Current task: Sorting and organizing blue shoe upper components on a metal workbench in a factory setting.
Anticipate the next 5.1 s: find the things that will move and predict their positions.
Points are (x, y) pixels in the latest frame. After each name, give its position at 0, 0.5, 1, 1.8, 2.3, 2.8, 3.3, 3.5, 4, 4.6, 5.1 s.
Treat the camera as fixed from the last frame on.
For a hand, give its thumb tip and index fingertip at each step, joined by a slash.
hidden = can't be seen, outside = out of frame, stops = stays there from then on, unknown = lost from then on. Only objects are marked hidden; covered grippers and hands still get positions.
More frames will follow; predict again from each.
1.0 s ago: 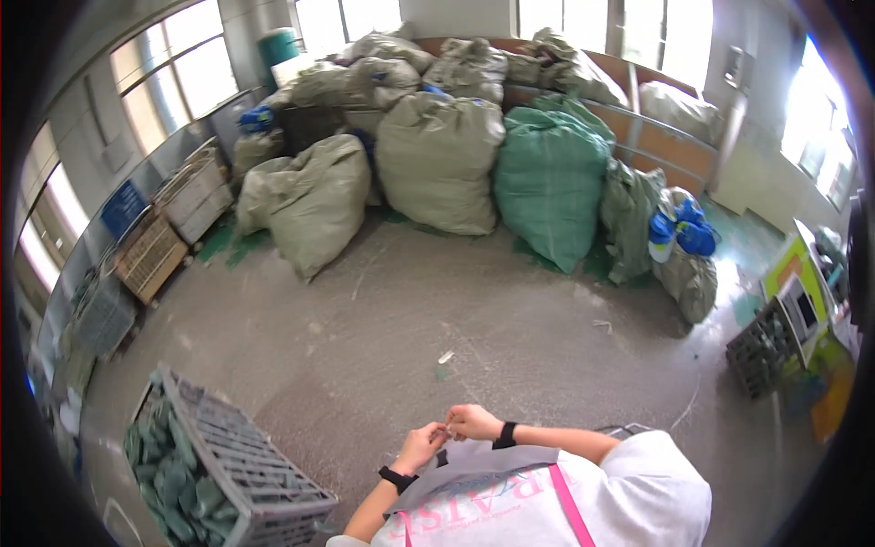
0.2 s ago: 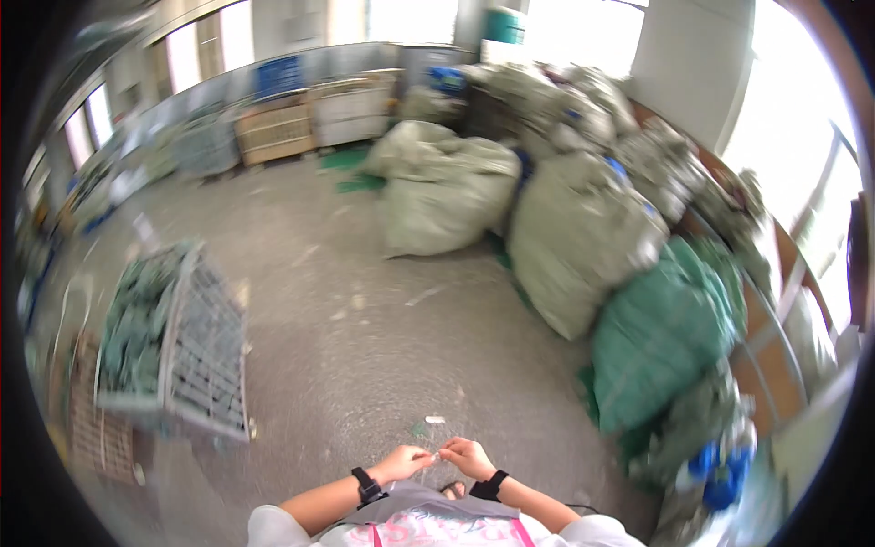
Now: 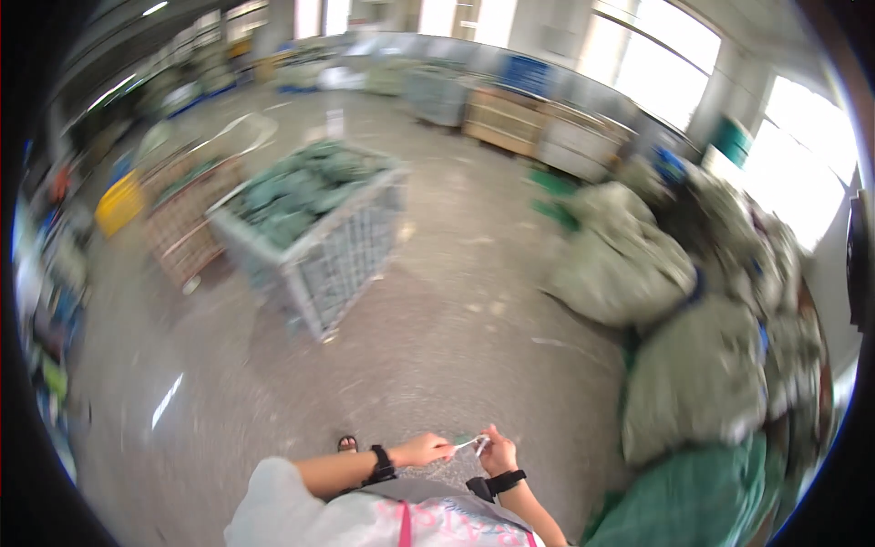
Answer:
crumpled clear plastic strip: (470, 443) (286, 430) (174, 393) (88, 320) (93, 255) (82, 233) (89, 217) (83, 218) (71, 221) (67, 209) (67, 203)
left hand: (453, 450)/(446, 457) (273, 421)/(275, 426) (152, 377)/(159, 380) (84, 322)/(89, 321) (92, 257)/(95, 260) (81, 233)/(85, 232) (89, 216)/(90, 218) (87, 215)/(88, 215) (71, 221)/(73, 222) (67, 209)/(68, 210) (64, 203)/(64, 205)
right hand: (491, 427)/(483, 433) (289, 396)/(296, 395) (188, 388)/(196, 395) (92, 312)/(94, 318) (94, 252)/(93, 253) (83, 230)/(82, 231) (90, 216)/(92, 216) (86, 213)/(87, 215) (71, 219)/(71, 220) (67, 208)/(67, 208) (68, 204)/(68, 204)

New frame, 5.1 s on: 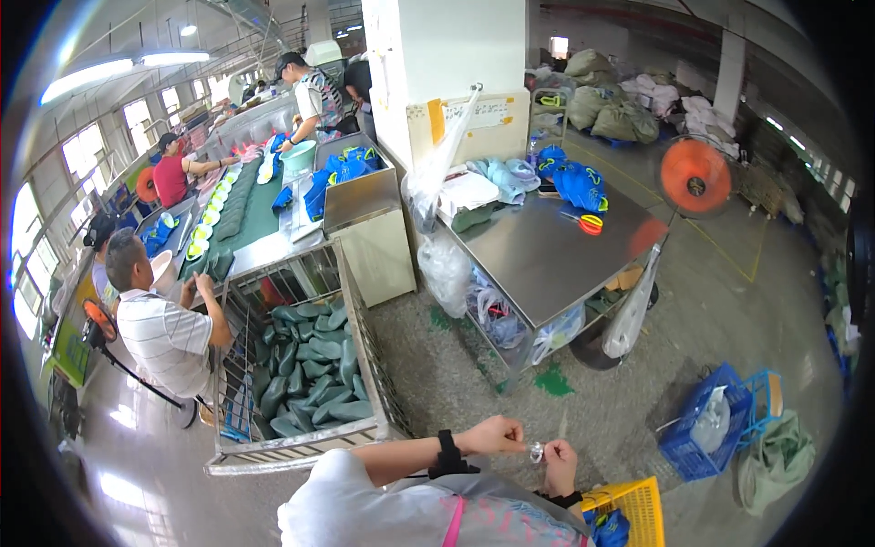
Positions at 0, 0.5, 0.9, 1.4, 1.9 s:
crumpled clear plastic strip: (536, 451) (614, 352) (647, 335) (638, 307) (653, 306)
left hand: (522, 448)/(519, 443) (609, 354)/(612, 353) (589, 312)/(588, 311) (565, 318)/(554, 299) (584, 305)/(569, 292)
right hand: (546, 447)/(545, 448) (621, 353)/(618, 357) (663, 332)/(663, 335) (636, 316)/(636, 316) (642, 335)/(638, 329)

